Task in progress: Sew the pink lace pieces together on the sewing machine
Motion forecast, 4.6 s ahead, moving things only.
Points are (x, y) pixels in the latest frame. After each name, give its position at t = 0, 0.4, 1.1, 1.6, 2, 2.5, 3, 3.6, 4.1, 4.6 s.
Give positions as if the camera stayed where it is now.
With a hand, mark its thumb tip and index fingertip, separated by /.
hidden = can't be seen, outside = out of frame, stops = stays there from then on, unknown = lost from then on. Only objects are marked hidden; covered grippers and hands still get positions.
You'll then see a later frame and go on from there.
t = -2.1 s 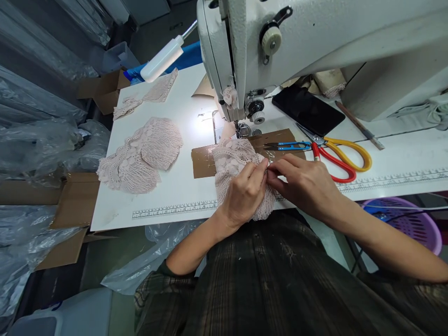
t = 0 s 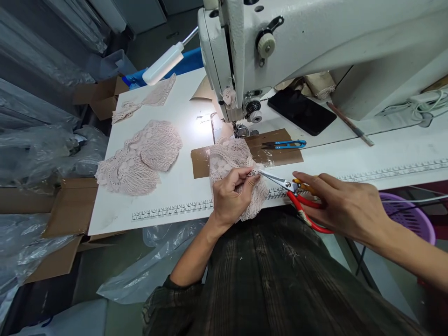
red and yellow scissors: (300, 194) (297, 194) (295, 199) (326, 160) (332, 157) (332, 157) (332, 157) (332, 157) (337, 166) (297, 196)
left hand: (257, 177)/(253, 171) (257, 178)/(253, 171) (257, 179)/(254, 172) (249, 185)/(252, 165) (262, 184)/(261, 174) (260, 187)/(265, 174) (260, 179)/(259, 168) (263, 178)/(258, 173) stops
right hand: (297, 199)/(295, 175) (293, 200)/(289, 177) (296, 203)/(289, 180) (320, 163)/(333, 141) (280, 179)/(270, 176) (265, 180)/(265, 178) (268, 173)/(270, 179) (327, 160)/(328, 146) (330, 175)/(336, 145) (297, 199)/(292, 178)

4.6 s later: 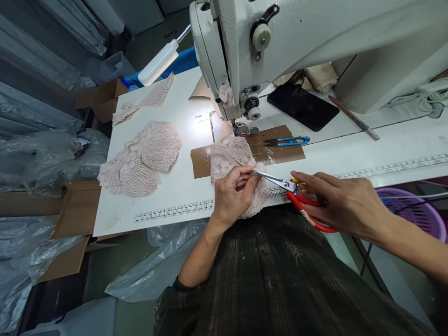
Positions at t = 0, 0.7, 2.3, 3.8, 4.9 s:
red and yellow scissors: (299, 194) (298, 194) hidden (340, 155) (340, 155)
stack of pink lace pieces: (237, 171) (236, 171) (237, 172) (215, 173) (202, 179)
left hand: (261, 178)/(256, 171) (261, 178)/(257, 171) (262, 182)/(258, 173) (205, 191)/(206, 189) (163, 171)/(157, 163)

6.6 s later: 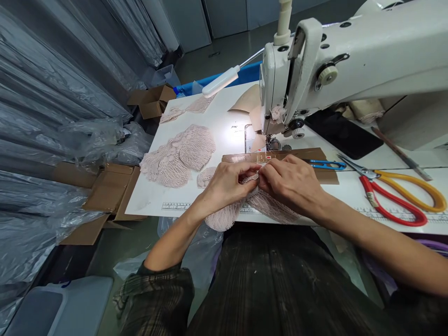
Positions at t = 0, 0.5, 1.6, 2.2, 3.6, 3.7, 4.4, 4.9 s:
red and yellow scissors: (389, 188) (389, 188) (304, 189) (306, 197) (373, 178) stops
stack of pink lace pieces: (246, 194) (253, 192) (256, 194) (256, 195) (222, 177) (223, 176) (225, 178) (222, 179)
left hand: (252, 180)/(262, 175) (264, 178)/(262, 177) (262, 183)/(263, 178) (262, 184)/(263, 178) (224, 176)/(234, 174) (225, 175)/(236, 174) (232, 182)/(235, 177) (232, 183)/(232, 182)
right hand: (264, 172)/(267, 179) (288, 175)/(283, 166) (299, 189)/(298, 173) (301, 195)/(299, 188) (294, 202)/(278, 203) (303, 175)/(288, 171) (259, 180)/(248, 182) (241, 178)/(245, 181)

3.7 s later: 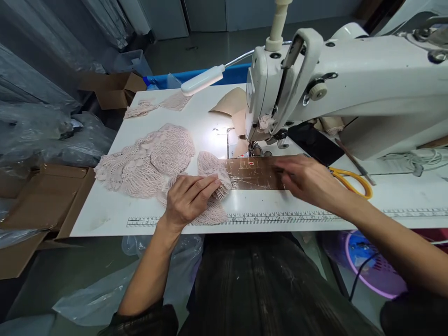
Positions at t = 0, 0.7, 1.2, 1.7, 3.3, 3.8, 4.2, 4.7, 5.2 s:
stack of pink lace pieces: (206, 188) (210, 188) (206, 188) (208, 190) (164, 162) (167, 163) (165, 162) (155, 153) (155, 153)
left hand: (208, 186)/(221, 185) (216, 193)/(221, 188) (217, 194)/(217, 194) (215, 196)/(213, 192) (116, 134)/(125, 134) (127, 144)/(131, 147) (89, 128)/(101, 132) (125, 144)/(109, 128) (156, 137)/(152, 128)
right hand: (285, 183)/(271, 179) (246, 192)/(234, 193) (227, 189)/(230, 192) (220, 201)/(206, 182) unknown

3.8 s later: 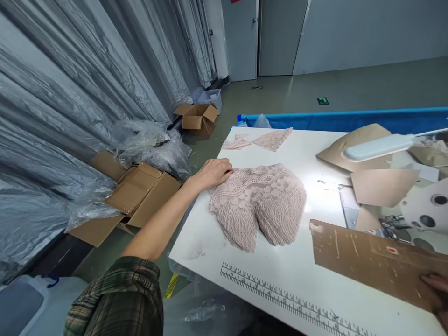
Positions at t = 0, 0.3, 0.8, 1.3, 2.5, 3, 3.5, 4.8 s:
stack of pink lace pieces: (258, 201) (255, 198) (265, 194) stops
single pink lace piece: hidden hidden hidden hidden (257, 186) (255, 189) (271, 200) (391, 281)
left hand: (230, 173)/(230, 176) (205, 155)/(211, 158) (244, 181)/(230, 162) (263, 176)/(253, 163) (251, 180)/(251, 180) (236, 180)/(234, 183) (290, 204)/(289, 205) (373, 215)/(373, 202)

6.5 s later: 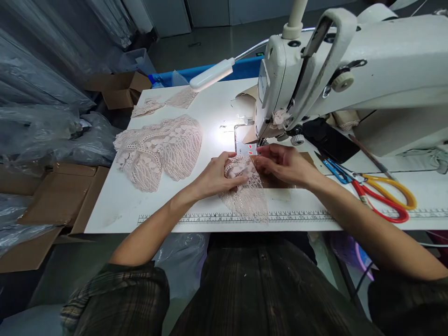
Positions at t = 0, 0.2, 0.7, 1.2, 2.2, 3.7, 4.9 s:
left hand: (246, 175)/(237, 157) (239, 174)/(234, 157) (239, 171)/(233, 157) (237, 166)/(234, 157) (245, 199)/(247, 195) (242, 199)/(246, 200) (240, 199)/(247, 198)
right hand: (257, 161)/(253, 157) (265, 170)/(257, 163) (253, 213)/(252, 209) (256, 193)/(247, 178) (260, 172)/(249, 163) (268, 174)/(254, 164) (279, 173)/(263, 168)

